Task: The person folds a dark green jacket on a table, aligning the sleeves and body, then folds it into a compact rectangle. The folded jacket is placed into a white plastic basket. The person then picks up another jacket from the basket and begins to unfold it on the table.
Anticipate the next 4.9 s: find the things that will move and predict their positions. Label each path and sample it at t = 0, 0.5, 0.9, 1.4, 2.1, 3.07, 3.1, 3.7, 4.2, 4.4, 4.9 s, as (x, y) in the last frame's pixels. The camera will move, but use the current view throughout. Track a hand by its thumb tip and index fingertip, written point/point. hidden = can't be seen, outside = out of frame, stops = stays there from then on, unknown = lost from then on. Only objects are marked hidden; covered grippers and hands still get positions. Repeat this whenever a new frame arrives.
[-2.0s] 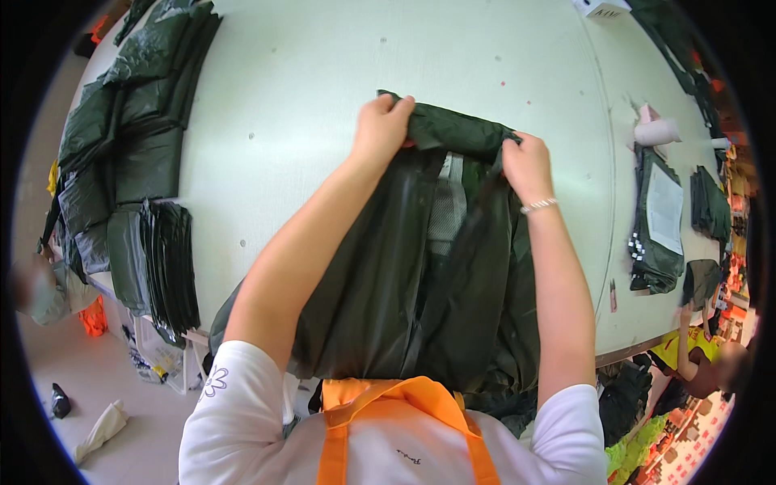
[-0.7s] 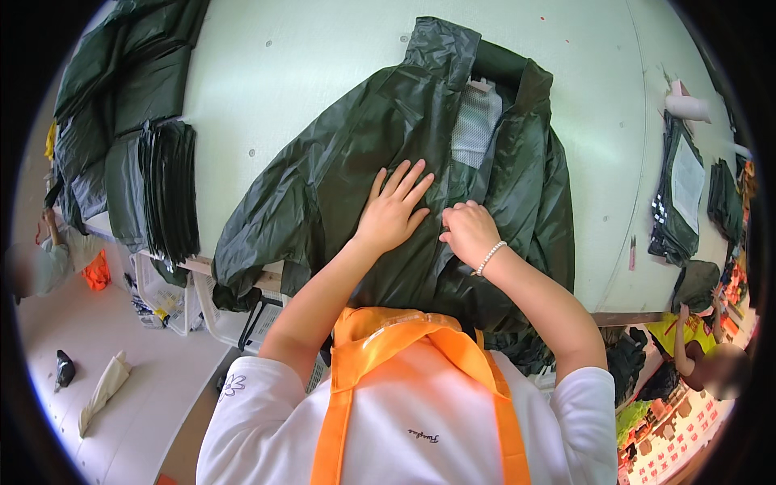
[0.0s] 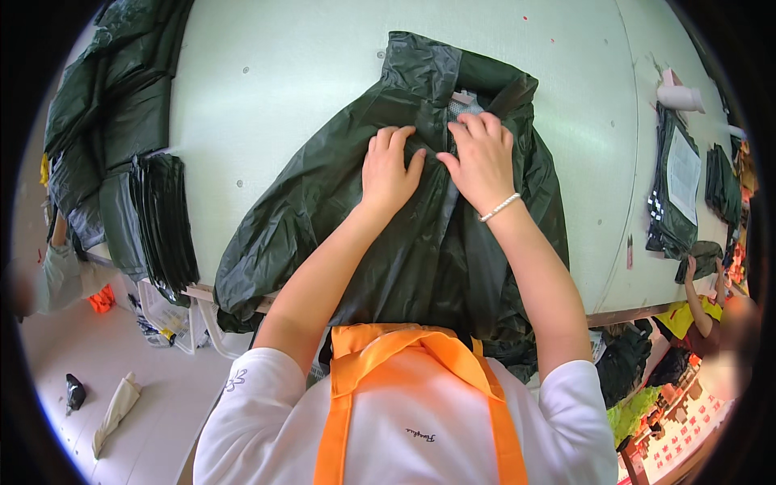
left hand: (421, 157)/(413, 132) (430, 160)/(435, 128) (443, 143)/(455, 130) (451, 147)/(448, 142) (451, 144)/(420, 104) (417, 113)/(410, 110) (421, 121)/(408, 120) (440, 129)/(424, 138) (436, 124)/(430, 138) (434, 125)/(423, 135) (415, 230)/(403, 242)
right hand: (446, 146)/(453, 135) (456, 164)/(458, 148) (462, 166)/(464, 163) (456, 185)/(458, 183) (460, 183)/(466, 180) (466, 108)/(471, 103) (463, 109)/(467, 102) (454, 138)/(454, 132) (445, 140)/(444, 142) (439, 164)/(443, 146) (421, 252)/(427, 251)

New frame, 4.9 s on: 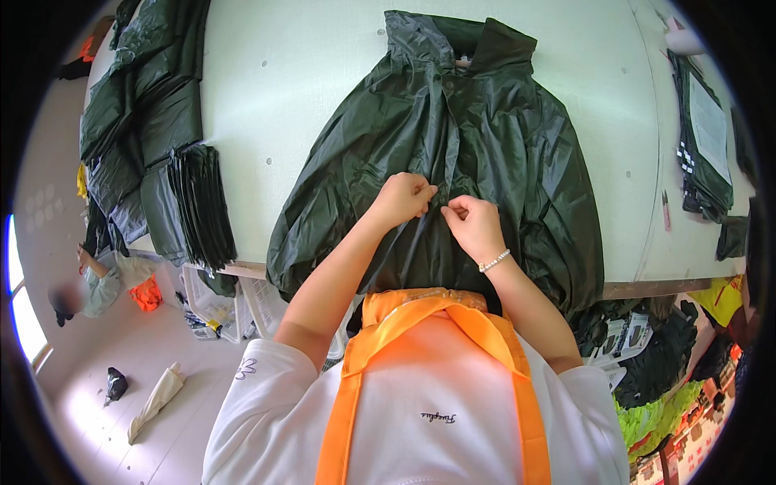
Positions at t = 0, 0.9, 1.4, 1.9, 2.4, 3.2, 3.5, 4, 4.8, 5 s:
dark green jacket: (439, 182) (441, 186) (453, 186) (449, 175) (455, 171) (446, 163) (450, 148) (448, 174) (462, 171) (475, 166)
left hand: (436, 189)/(426, 202) (336, 189)/(305, 170) (263, 139)/(235, 151) (377, 212)/(345, 182) (444, 182)/(419, 177) (438, 163)/(440, 172) (426, 196)/(425, 214) (424, 277)/(431, 292) (426, 290)/(430, 289) (425, 288)/(426, 284)
right hand: (443, 209)/(449, 209) (499, 204)/(503, 198) (654, 131)/(662, 136) (522, 234)/(544, 205) (466, 199)/(477, 189) (446, 183)/(452, 182) (444, 133)/(461, 127) (462, 295)/(465, 284) (439, 302)/(435, 296) (448, 302)/(439, 291)

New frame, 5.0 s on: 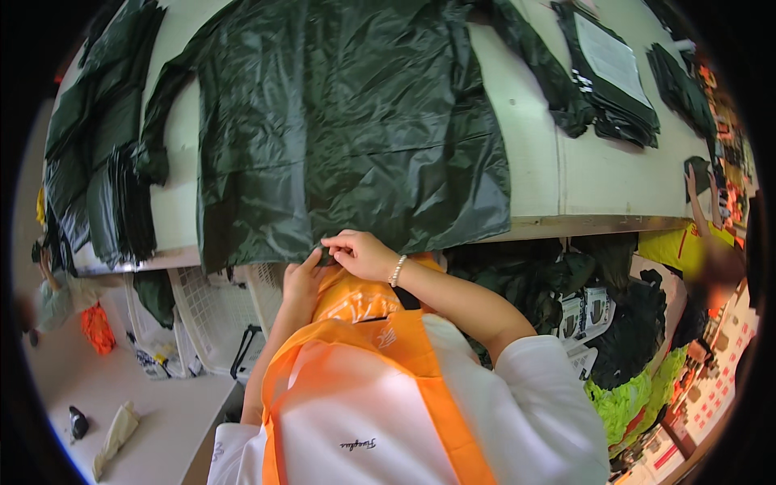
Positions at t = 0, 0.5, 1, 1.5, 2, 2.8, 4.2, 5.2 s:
dark green jacket: (339, 115) (365, 97) (341, 114) (329, 127) (264, 125) (166, 170) (181, 138) (170, 145)
small thread snips: hidden hidden (565, 99) (434, 90) (254, 226) (167, 193) (160, 180) (154, 177)
left hand: (317, 252)/(320, 249) (311, 266)/(306, 260) (317, 269)/(313, 269) (333, 280)/(333, 287) (148, 179)/(160, 183) (153, 215)/(149, 206) (157, 181)/(171, 184) (142, 178)/(159, 183)
right hand: (335, 254)/(324, 245) (583, 116)/(601, 112) (571, 101)/(570, 95) (422, 99)/(430, 92) (248, 230)/(246, 231) (162, 211)/(168, 206) (160, 182)/(156, 176) (157, 183)/(158, 169)

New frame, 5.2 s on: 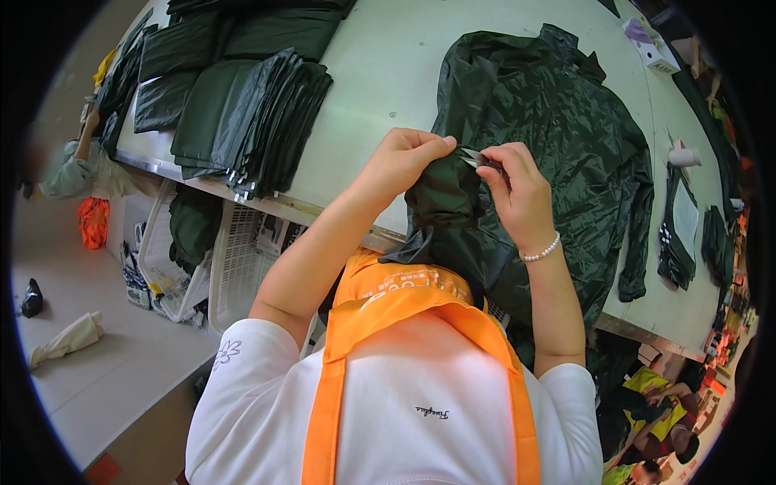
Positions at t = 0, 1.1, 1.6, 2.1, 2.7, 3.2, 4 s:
dark green jacket: (543, 164) (546, 168) (541, 162) (542, 169) (521, 173) (548, 197) (602, 215)
small thread snips: (477, 158) (458, 162) (536, 182) (537, 211) (462, 210) (539, 278) (630, 289)
left hand: (451, 141)/(453, 159) (388, 87)/(379, 87) (432, 152)/(406, 154) (426, 181)/(419, 170) (427, 204)/(409, 197) (366, 253)/(366, 229) (612, 288)/(599, 265)
right hand: (479, 167)/(490, 157) (407, 194)/(430, 176) (513, 175)/(526, 172) (513, 199)/(525, 189) (457, 219)/(471, 213) (534, 282)/(538, 273) (625, 290)/(632, 280)

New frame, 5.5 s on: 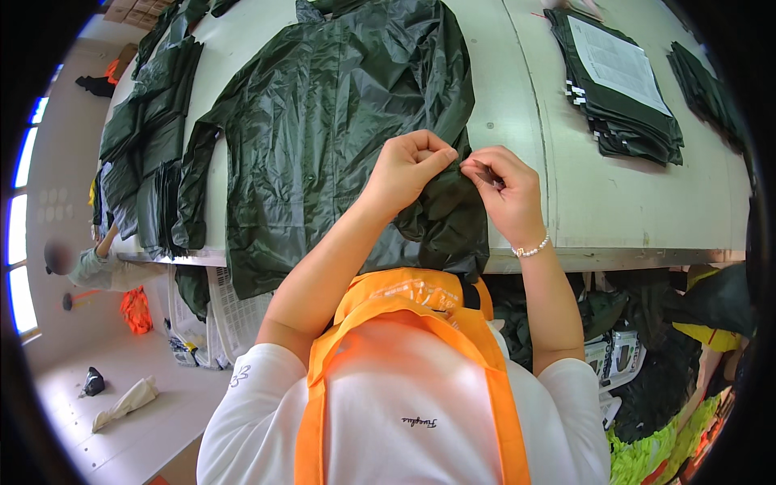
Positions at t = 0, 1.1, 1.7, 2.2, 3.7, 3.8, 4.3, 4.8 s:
dark green jacket: (346, 139) (348, 142) (350, 141) (351, 140) (346, 144) (347, 145) (349, 148) (366, 147)
small thread snips: (489, 176) (492, 177) (519, 164) (520, 160) (567, 196) (577, 200) (552, 212) (547, 224)
left hand: (448, 156)/(446, 158) (464, 177)/(460, 167) (452, 171)/(463, 153) (450, 173)/(459, 136) (479, 189)/(453, 138) (489, 200)/(487, 184) (457, 175)/(457, 161) (495, 207)/(484, 196)
right hand: (467, 171)/(473, 164) (479, 179)/(488, 172) (491, 171)/(494, 154) (489, 167)/(484, 167) (521, 188)/(526, 175) (534, 182)/(533, 162) (515, 207)/(523, 189) (539, 233)/(541, 216)

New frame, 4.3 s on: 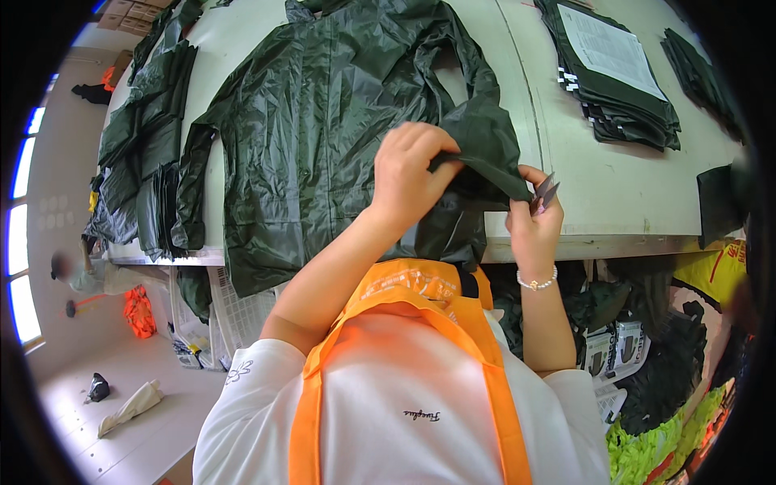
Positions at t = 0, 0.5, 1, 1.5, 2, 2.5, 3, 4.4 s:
dark green jacket: (337, 139) (353, 136) (357, 139) (348, 121) (295, 142) (263, 274) (343, 404) (284, 156)
small thread snips: (544, 194) (540, 205) (529, 208) (595, 136) (605, 154) stops
left hand: (446, 161)/(445, 147) (486, 191)/(473, 180) (498, 199)/(484, 191) (430, 253)/(425, 243) (393, 93)/(350, 71) (158, 430)/(165, 412) (182, 389)/(178, 383) (196, 130)/(191, 139)
right hand: (507, 192)/(515, 173) (533, 216)/(534, 199) (521, 215)/(528, 210) (591, 142)/(599, 143) (367, 176)/(370, 153) (392, 167)/(410, 139) (636, 396)/(689, 383) (409, 46)/(423, 29)

